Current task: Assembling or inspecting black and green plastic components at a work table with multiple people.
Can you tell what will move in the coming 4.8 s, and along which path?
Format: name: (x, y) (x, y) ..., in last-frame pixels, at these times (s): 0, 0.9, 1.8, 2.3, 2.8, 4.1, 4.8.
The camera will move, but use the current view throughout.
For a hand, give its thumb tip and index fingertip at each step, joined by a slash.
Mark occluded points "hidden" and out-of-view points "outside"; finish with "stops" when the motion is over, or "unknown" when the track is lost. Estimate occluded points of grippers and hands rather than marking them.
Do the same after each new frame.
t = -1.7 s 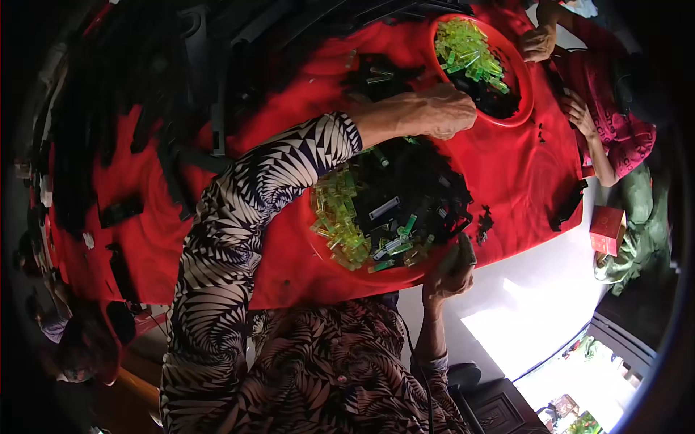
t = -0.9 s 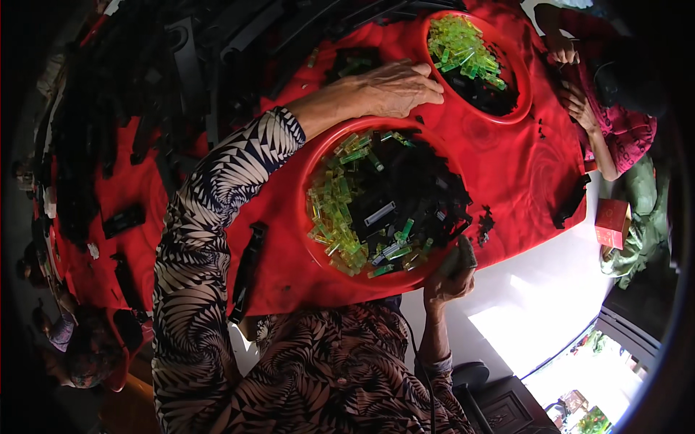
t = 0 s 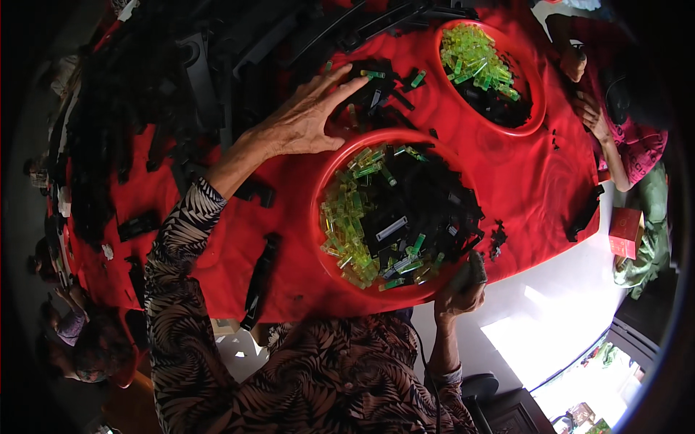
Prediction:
handful of small black and green pieces: (371, 89) (371, 101) (392, 220) hidden hidden hidden hidden
left hand: (338, 136)/(365, 80) (389, 108)/(391, 89) (425, 210)/(427, 196) (377, 104)/(386, 98) (348, 71)/(356, 62) (336, 148)/(360, 99) (396, 108)/(437, 97)

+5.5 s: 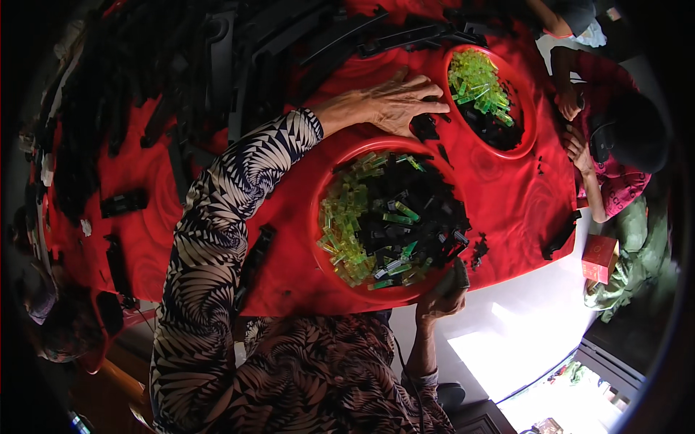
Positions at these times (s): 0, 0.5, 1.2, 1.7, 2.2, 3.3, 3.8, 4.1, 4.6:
left hand: (388, 134)/(418, 114) (395, 129)/(417, 110) (392, 116)/(393, 94) (390, 117)/(387, 102) (383, 97)/(379, 88) (356, 115)/(367, 90) (430, 130)/(434, 128) (443, 157)/(444, 159) (416, 105)/(421, 106)

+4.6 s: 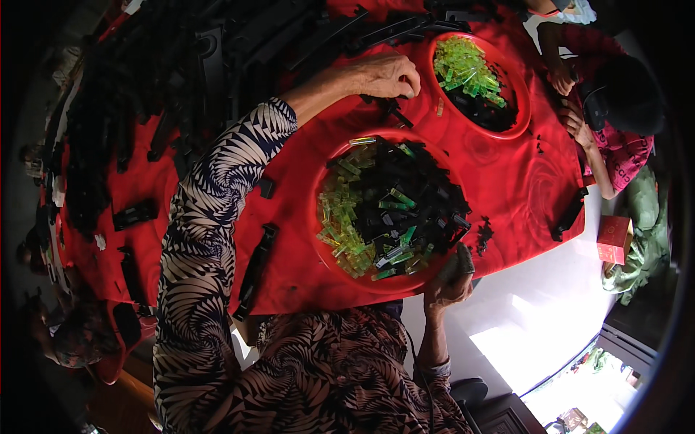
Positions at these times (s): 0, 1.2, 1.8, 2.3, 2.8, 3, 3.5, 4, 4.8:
left hand: (405, 97)/(410, 98) (378, 112)/(378, 105) (374, 108)/(371, 108) (385, 151)/(388, 146) (387, 267)/(401, 252) (382, 260)/(400, 248) (399, 279)/(401, 269) (386, 202)/(394, 195) (381, 124)/(383, 114)
right hand: (454, 258)/(462, 246) (454, 256)/(463, 246) (455, 258)/(463, 246) (470, 279)/(478, 268) (398, 267)/(414, 251) (407, 273)/(417, 252) (457, 272)/(413, 266) (484, 257)/(490, 247) (471, 256)/(476, 246)

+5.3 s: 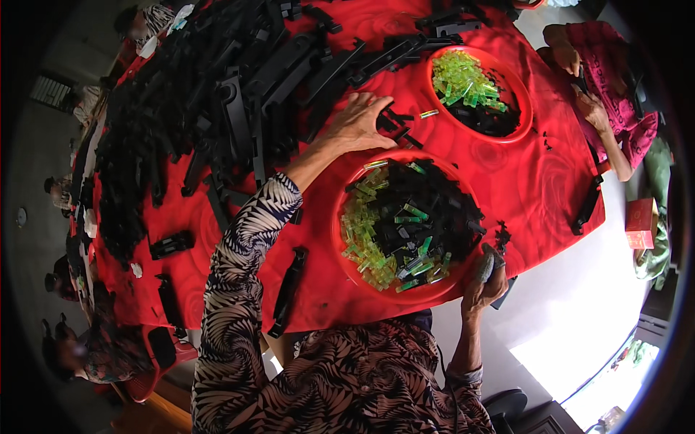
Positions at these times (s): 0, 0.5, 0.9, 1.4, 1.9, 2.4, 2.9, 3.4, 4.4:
small translucent green piece: (382, 115) (392, 126) (400, 135) (413, 157) (429, 187) stops
left hand: (389, 144)/(391, 97) (400, 144)/(407, 125) (398, 139)/(397, 131) (418, 168)/(420, 156) (404, 140)/(416, 122) (406, 129)/(414, 122) (414, 173)/(418, 161) (387, 142)/(402, 115) (401, 132)/(401, 127)
right hand: (489, 258)/(488, 248) (487, 255)/(487, 247) (485, 253)/(486, 245) (484, 253)/(488, 243) (482, 254)/(486, 245) (483, 255)/(487, 243) (480, 257)/(486, 242) (478, 257)/(485, 245) (475, 251)/(483, 243)

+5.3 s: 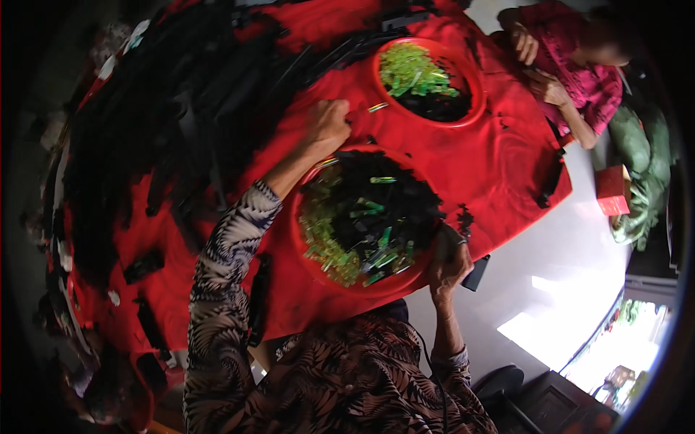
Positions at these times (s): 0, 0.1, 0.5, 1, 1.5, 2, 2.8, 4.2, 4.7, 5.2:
small translucent green piece: (378, 106) (378, 106) (378, 106) (378, 106) (378, 106) (376, 106) (378, 202) stops
left hand: (345, 127)/(340, 114) (340, 126)/(337, 113) (339, 130)/(341, 121) (340, 127)/(343, 119) (335, 126)/(339, 119) (365, 112)/(359, 105) (354, 133)/(372, 130) (360, 145)/(354, 141) (378, 172)/(373, 168) (392, 156)/(394, 152)

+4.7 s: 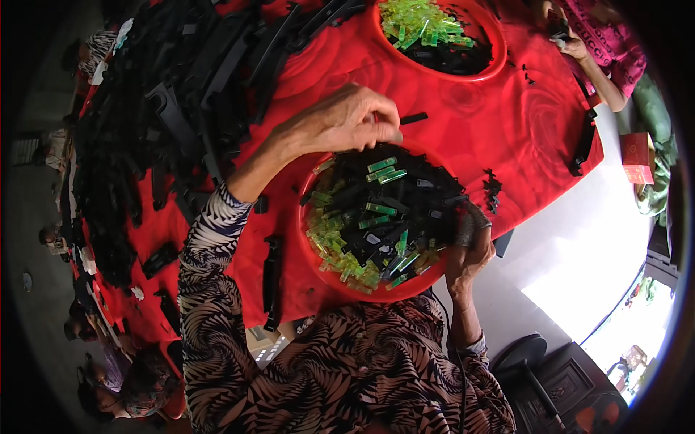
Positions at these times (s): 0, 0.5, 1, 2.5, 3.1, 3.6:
large red basin of black and green parts: (380, 221) (380, 221) (380, 221) (372, 171) (372, 158) (372, 158)
left hand: (390, 140)/(385, 136) (408, 119)/(410, 114) (395, 107)/(396, 103) (293, 121)/(309, 112) (269, 180)/(282, 171) (311, 288)/(320, 284)
right hand: (467, 224)/(472, 204) (461, 222)/(474, 199) (463, 230)/(473, 197) (467, 171)/(466, 155) (475, 206)/(476, 190) (461, 225)/(458, 208)

